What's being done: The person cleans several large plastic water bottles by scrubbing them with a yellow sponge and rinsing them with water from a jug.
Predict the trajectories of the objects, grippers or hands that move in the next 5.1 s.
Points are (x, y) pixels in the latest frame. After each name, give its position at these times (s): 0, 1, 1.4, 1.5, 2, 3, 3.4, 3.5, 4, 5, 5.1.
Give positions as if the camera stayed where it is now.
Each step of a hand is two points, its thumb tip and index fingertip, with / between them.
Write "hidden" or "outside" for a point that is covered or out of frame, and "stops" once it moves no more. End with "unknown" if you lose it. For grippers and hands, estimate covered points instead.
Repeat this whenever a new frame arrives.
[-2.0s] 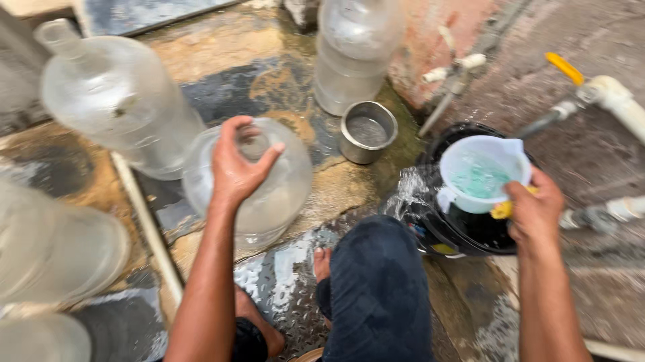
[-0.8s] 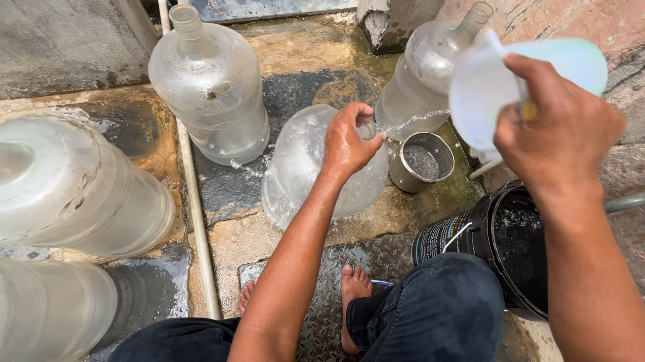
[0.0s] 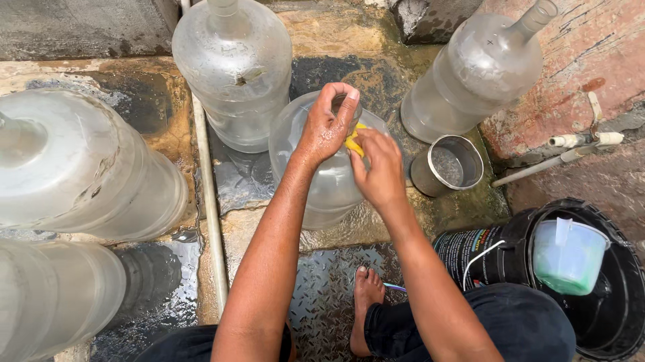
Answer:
large clear plastic water bottle: (329, 161) (330, 148) (338, 154) (341, 154) (337, 149) (332, 154) (332, 155) (332, 155) (332, 155) (339, 162) (340, 167)
yellow sponge: (355, 141) (356, 141) (361, 140) (364, 133) (359, 144) (357, 132) (360, 138) (359, 134) (358, 135) (335, 132) (327, 144)
left hand: (356, 96)/(353, 92) (350, 94)/(351, 92) (348, 95)/(353, 94) (348, 94)/(354, 94) (349, 96)/(354, 95) (346, 96)/(349, 94) (346, 93)/(350, 92) (346, 93)/(351, 92) (346, 97)/(349, 95) (324, 100)/(347, 94) (318, 104)/(335, 93)
right hand: (362, 153)/(367, 139) (356, 147)/(357, 139) (358, 142)/(361, 135) (360, 134)/(363, 128) (364, 149)/(368, 149) (355, 140)/(360, 136) (357, 136)/(362, 133) (357, 135)/(361, 133) (357, 136)/(362, 135) (333, 145)/(335, 133) (332, 152)/(334, 136)

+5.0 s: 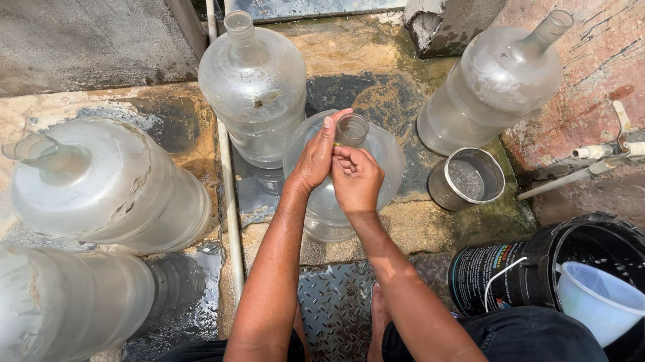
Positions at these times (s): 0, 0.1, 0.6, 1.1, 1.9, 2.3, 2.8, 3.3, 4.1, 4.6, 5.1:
large clear plastic water bottle: (341, 176) (342, 180) (345, 184) (339, 199) (346, 215) (346, 216) (334, 216) (328, 219) (333, 216) (331, 217) (329, 221)
yellow sponge: (337, 147) (329, 158) (326, 171) (320, 160) (306, 179) (349, 224) (340, 213) (336, 200) (336, 205) (336, 205) (324, 213)
left hand: (324, 117)/(347, 111) (319, 122)/(336, 110) (321, 171)/(313, 148) (308, 162)/(308, 147) (310, 185)/(302, 168) (363, 237)/(335, 201) (339, 214)/(332, 203) (336, 203)/(336, 191) (335, 206)/(336, 201) (333, 207)/(335, 206) (322, 215)/(320, 212)
right hand: (335, 160)/(337, 148) (333, 166)/(335, 150) (335, 151)/(359, 122) (345, 187)/(349, 145) (360, 205)/(361, 161) (393, 196)/(402, 176) (363, 204)/(386, 163) (359, 202)/(373, 165) stops

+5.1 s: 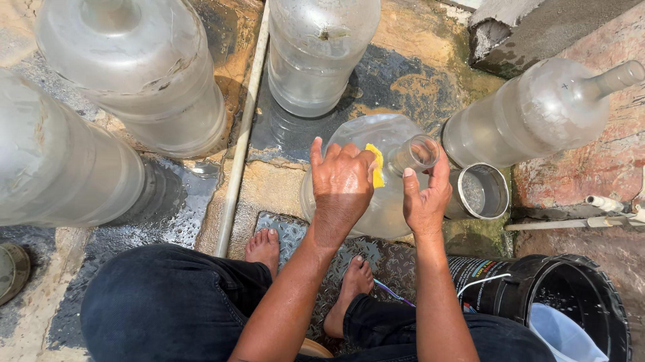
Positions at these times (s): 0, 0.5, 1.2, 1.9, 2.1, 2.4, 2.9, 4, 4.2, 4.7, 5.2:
large clear plastic water bottle: (371, 176) (354, 183) (354, 188) (358, 184) (367, 178) (374, 171) (378, 172) (425, 178) (430, 182) (427, 175) (430, 167)
translucent plastic measuring jug: (564, 335) (564, 335) (564, 335) (564, 335) hidden hidden hidden (531, 303) (578, 317) (630, 181) outside
yellow sponge: (374, 165) (397, 162) (396, 164) (396, 199) (399, 207) (426, 182) (460, 198) (564, 333) outside outside (636, 266)
left hand: (372, 166)/(370, 163) (393, 164)/(396, 156) (389, 169)/(397, 155) (396, 197)/(394, 199) (392, 178)/(391, 164) (398, 186)/(387, 154) (391, 190)/(380, 158) (448, 171)/(444, 135) (467, 180)/(463, 147) (512, 180)/(518, 147) (517, 180)/(520, 149)
right hand: (406, 168)/(431, 140) (417, 174)/(430, 144) (414, 176)/(427, 148) (408, 192)/(427, 172) (399, 207)/(411, 187) (424, 183)/(438, 170) (461, 189)/(467, 183) (554, 322)/(564, 317) (607, 342)/(616, 334) outside outside

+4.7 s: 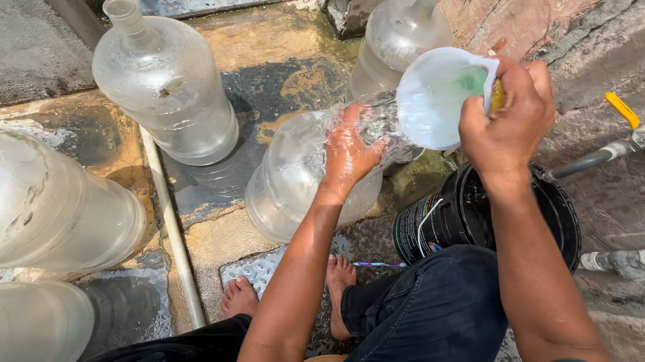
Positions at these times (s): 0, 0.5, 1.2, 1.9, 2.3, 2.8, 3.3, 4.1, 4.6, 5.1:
large clear plastic water bottle: (312, 176) (311, 167) (296, 178) (285, 136) (369, 90) (256, 79) (172, 130) (163, 156) (286, 163) (294, 195)
translucent plastic measuring jug: (448, 99) (482, 40) (527, 216) stops
yellow sponge: (497, 97) (509, 159) (523, 229) (445, 112) outside hidden hidden hidden (388, 167) (303, 176)
left hand: (384, 139)/(368, 109) (387, 136)/(371, 110) (333, 147)/(319, 134) (129, 155)/(111, 129) (322, 211)/(323, 187) (315, 207)/(313, 190) (308, 217)/(304, 201) (304, 212)/(298, 201) (247, 226)/(238, 221) (227, 239)/(222, 225)
right hand: (486, 103)/(488, 76) (486, 90)/(471, 41) (498, 216)/(506, 206) (436, 90)/(422, 110) outside (318, 193)/(314, 192) (320, 194)/(316, 193) (319, 207)/(318, 206) (384, 166)/(394, 163) (281, 207)/(295, 178)

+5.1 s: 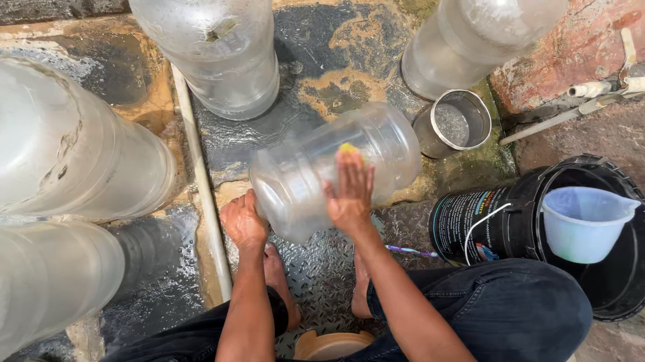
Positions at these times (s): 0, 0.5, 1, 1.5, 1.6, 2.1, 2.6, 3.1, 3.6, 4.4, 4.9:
large clear plastic water bottle: (333, 171) (326, 169) (328, 168) (332, 185) (325, 180) (321, 181) (323, 184) (321, 173) (301, 164) (310, 151) (309, 160)
yellow sponge: (349, 153) (312, 160) (322, 151) (354, 187) (333, 192) (276, 190) (281, 190) (359, 168) (344, 153) (292, 136) (311, 148)
left hand: (254, 206)/(251, 191) (253, 206)/(246, 185) (255, 206)/(246, 182) (288, 183)/(252, 167) (291, 186)/(255, 170) (292, 227)/(274, 222) (278, 233)/(256, 231) (358, 189)/(352, 161) (359, 173)/(333, 143) (306, 152)/(287, 131) (321, 162)/(300, 140)
right hand: (320, 184)/(338, 153) (307, 185)/(322, 152) (301, 191)/(314, 155) (326, 218)/(342, 184) (318, 226)/(327, 191) (284, 214)/(283, 180) (283, 212)/(286, 177) (382, 159)/(417, 150) (355, 203)/(382, 188) (367, 197)/(393, 168) (360, 197)/(383, 164)

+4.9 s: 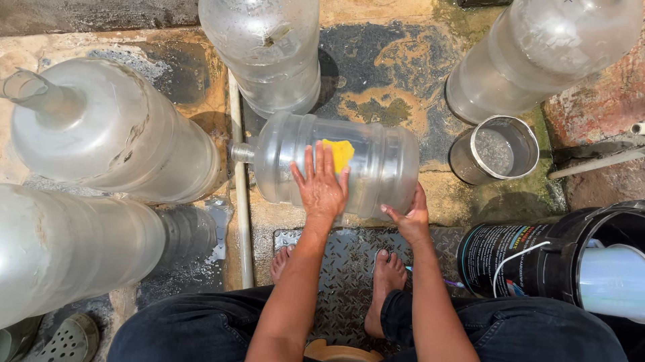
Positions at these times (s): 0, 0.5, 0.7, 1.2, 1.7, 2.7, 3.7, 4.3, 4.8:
large clear plastic water bottle: (334, 166) (331, 176) (331, 175) (327, 188) (324, 195) (325, 168) (383, 212) (373, 191) (366, 184)
yellow sponge: (337, 155) (370, 164) (313, 145) (398, 189) (419, 190) (401, 204) (426, 162) (419, 133) (382, 193)
large clear plastic water bottle with a dark mark: (265, 50) (265, 50) (265, 50) (265, 50) (265, 50) (408, 54) (360, 102) stops
left hand: (344, 170)/(327, 147) (369, 176)/(354, 149) (329, 160)/(312, 139) (391, 210)/(392, 187) (297, 102)/(254, 75) (411, 47)/outside (356, 194)/(308, 154) (350, 190)/(312, 143) (349, 186)/(313, 142)
right hand: (380, 208)/(405, 178) (381, 221)/(408, 197) (382, 221)/(409, 198) (400, 196)/(414, 173) (422, 191)/(425, 196) (401, 207)/(400, 205) (427, 166)/(458, 136) (413, 148)/(425, 106) (402, 194)/(389, 182)

